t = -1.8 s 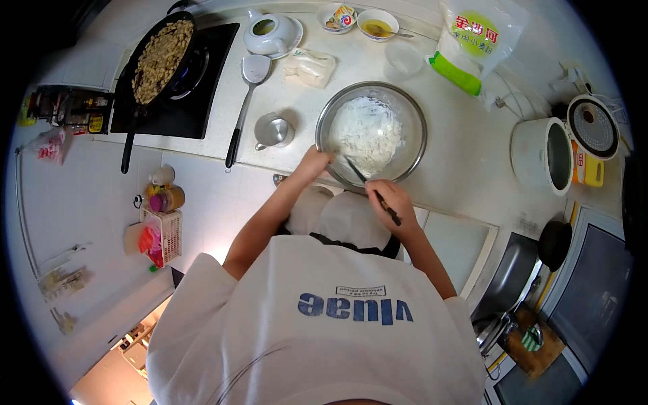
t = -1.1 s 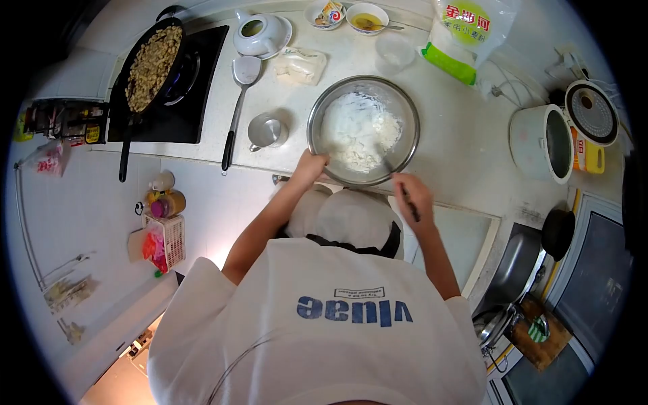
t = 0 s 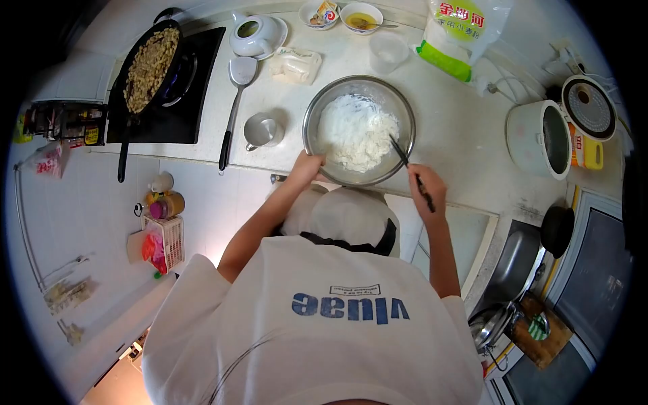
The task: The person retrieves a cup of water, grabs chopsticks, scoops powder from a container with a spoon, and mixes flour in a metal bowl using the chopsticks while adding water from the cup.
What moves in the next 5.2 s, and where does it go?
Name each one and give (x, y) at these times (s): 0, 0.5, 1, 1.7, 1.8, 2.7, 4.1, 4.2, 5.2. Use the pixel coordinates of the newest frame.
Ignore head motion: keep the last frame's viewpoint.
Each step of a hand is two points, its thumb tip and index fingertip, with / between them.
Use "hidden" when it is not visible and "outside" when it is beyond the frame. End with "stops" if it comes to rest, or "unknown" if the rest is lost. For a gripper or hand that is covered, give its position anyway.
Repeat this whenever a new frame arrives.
steel mixing bowl: (359, 131) (361, 135) (357, 136) (312, 123) (312, 123) (312, 123) (352, 106) (352, 103) (348, 112)
pair of black chopsticks: (413, 173) (365, 183) (372, 197) (369, 158) (370, 144) (373, 123) (397, 124) (400, 124) (391, 129)
left hand: (325, 158)/(326, 151) (327, 161)/(329, 157) (323, 165)/(325, 159) (415, 308)/(434, 286) (462, 329)/(475, 304) (464, 301)/(453, 285) (307, 100)/(306, 101) (305, 98)/(304, 99) (301, 109)/(300, 114)
right hand: (412, 174)/(412, 168) (363, 184)/(362, 176) (371, 199)/(370, 193) (367, 159)/(366, 155) (371, 144)/(370, 139) (373, 121)/(371, 117) (408, 118)/(415, 101) (408, 116)/(415, 99) (405, 121)/(408, 106)

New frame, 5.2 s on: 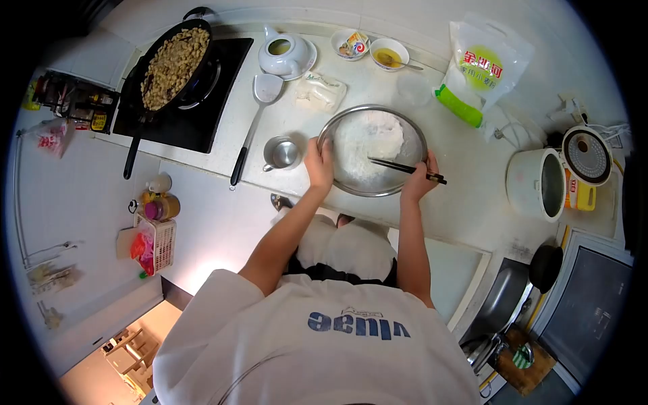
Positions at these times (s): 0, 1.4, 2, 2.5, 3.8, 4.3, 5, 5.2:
steel mixing bowl: (373, 150) (373, 169) stops
pair of black chopsticks: (407, 169) (412, 183) (408, 192) (382, 194) (389, 189) (384, 188) (394, 185) (409, 183)
small steel cup with handle: (282, 153) (283, 152) (301, 155) (314, 152) (320, 162) (314, 161) (315, 166) (318, 166)
left hand: (326, 140)/(324, 143) (276, 168)/(281, 176) (282, 172)/(287, 181) (294, 164)/(295, 171) (299, 170)/(301, 175) (292, 169)/(293, 179) (293, 172)/(294, 181) (298, 171)/(298, 181)
right hand: (421, 164)/(425, 149) (421, 173)/(413, 178) (410, 187)/(408, 186) (380, 194)/(378, 189) (384, 192)/(384, 188) (386, 184)/(385, 180) (390, 184)/(389, 181) (407, 181)/(406, 177)

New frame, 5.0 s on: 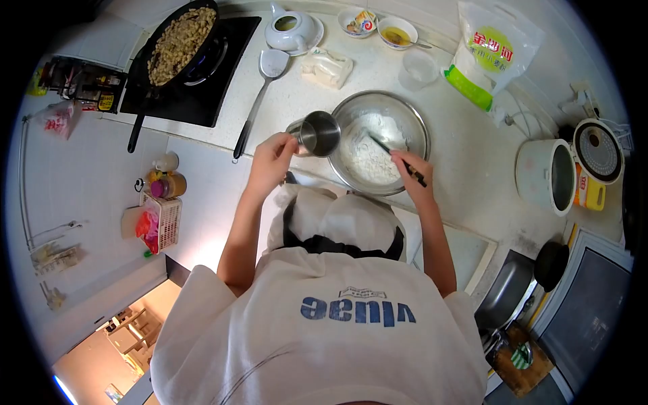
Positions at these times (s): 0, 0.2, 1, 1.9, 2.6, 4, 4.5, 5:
pair of black chopsticks: (398, 159) (414, 158) (394, 156) (407, 176) (389, 161) (412, 151) (403, 177) (405, 182)
small steel cup with handle: (316, 135) (318, 134) (327, 124) (305, 126) (298, 123) (290, 123) (299, 119) (300, 123)
left hand: (293, 140)/(294, 150) (297, 139)/(298, 149) (307, 130)/(306, 136) (280, 133)/(285, 144) (274, 130)/(277, 142) (267, 133)/(271, 143) (273, 126)/(275, 136) (274, 129)/(276, 139)
right hand: (394, 157)/(393, 155) (412, 155)/(411, 151) (396, 156)/(394, 151) (404, 173)/(404, 168) (388, 159)/(387, 154) (410, 150)/(409, 148) (403, 180)/(401, 175) (402, 188)/(402, 181)

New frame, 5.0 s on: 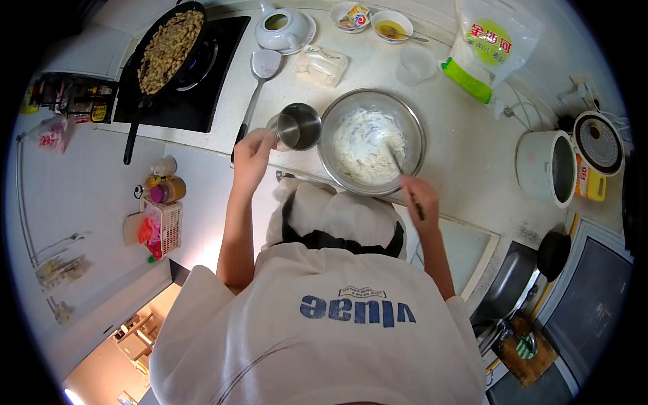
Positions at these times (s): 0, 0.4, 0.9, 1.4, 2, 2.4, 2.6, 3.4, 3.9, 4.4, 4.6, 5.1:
steel mixing bowl: (372, 142) (372, 142) (372, 142) (372, 142) (372, 142) (372, 142) (372, 142) (355, 152) (361, 156) stops
pair of black chopsticks: (406, 182) (420, 183) (395, 195) (384, 199) (410, 178) (408, 173) (378, 207) (395, 200) (414, 196) (415, 194) (368, 185) (376, 176)
small steel cup with handle: (297, 127) (301, 127) (301, 135) (311, 150) (295, 137) (286, 129) (281, 126) (285, 131) stops
left hand: (270, 135)/(273, 145) (274, 136)/(275, 144) (274, 140)/(277, 145) (289, 155)/(289, 158) (264, 141)/(266, 153) (262, 137)/(271, 142) (260, 137)/(271, 138) (328, 178)/(315, 155) (325, 168)/(315, 142) (327, 165)/(316, 143) (326, 164)/(317, 145) (329, 164)/(321, 151)
right hand: (403, 188)/(402, 181) (420, 182)/(420, 177) (392, 194)/(392, 190) (383, 201)/(383, 196) (410, 182)/(408, 177) (408, 175)/(405, 168) (377, 208)/(375, 205) (390, 202)/(387, 199) (409, 196)/(406, 192) (409, 193)/(407, 188) (364, 185)/(361, 180) (374, 178)/(371, 173)

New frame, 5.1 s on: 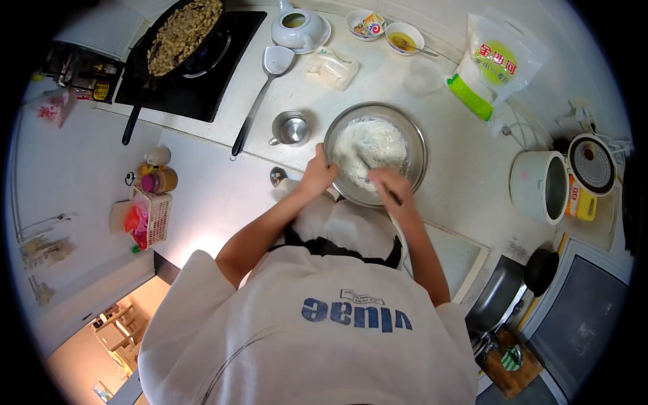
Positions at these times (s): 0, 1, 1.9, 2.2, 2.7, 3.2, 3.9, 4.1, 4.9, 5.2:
steel mixing bowl: (376, 154) (377, 153) (382, 144) (388, 141) (388, 137) (382, 134) (379, 140) (383, 148) stops
pair of black chopsticks: (380, 179) (402, 160) (389, 185) (426, 172) (428, 191) (403, 176) (422, 180) (424, 181) (412, 184) (410, 181)
left hand: (333, 165)/(325, 151) (333, 164)/(327, 146) (362, 181)/(357, 181) (356, 164)/(347, 143) (354, 161)/(345, 136) (335, 155)/(327, 125) (340, 161)/(331, 138) (343, 167)/(341, 157) (275, 138)/(278, 150) (279, 131)/(275, 141)
right hand: (378, 181)/(376, 176) (400, 161)/(398, 157) (389, 184)/(387, 181) (423, 170)/(423, 167) (422, 190)/(423, 187) (401, 180)/(401, 172) (420, 181)/(423, 173) (423, 179)/(423, 174) (412, 178)/(410, 177) (410, 176)/(406, 174)

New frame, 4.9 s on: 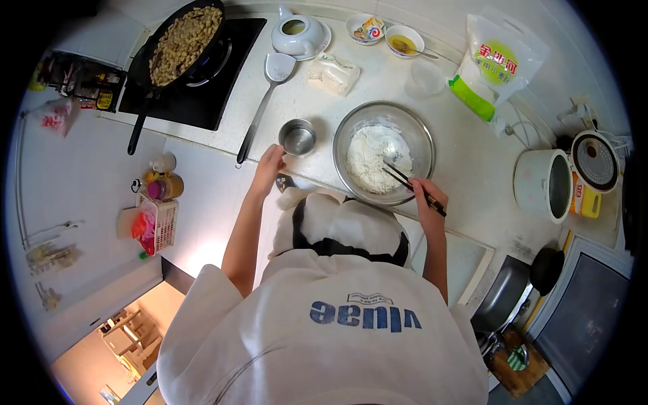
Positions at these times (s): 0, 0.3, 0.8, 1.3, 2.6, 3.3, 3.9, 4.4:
pair of black chopsticks: (415, 188) (413, 185) (413, 183) (403, 173) (408, 157) (391, 162) (427, 171) (394, 173)
small steel cup with handle: (297, 138) (300, 127) (328, 126) (333, 132) (302, 146) stops
left hand: (279, 146)/(283, 157) (283, 139)/(279, 149) (316, 135)/(304, 140) (323, 137)/(310, 143) (285, 150)/(289, 157) (338, 180)/(324, 163) (337, 166)/(330, 150) (338, 163)/(330, 150)
right hand: (415, 182)/(413, 181) (413, 181)/(409, 178) (412, 178)/(410, 176) (398, 170)/(398, 167) (403, 157)/(403, 153) (389, 162)/(387, 158) (424, 170)/(424, 166) (388, 170)/(385, 167)

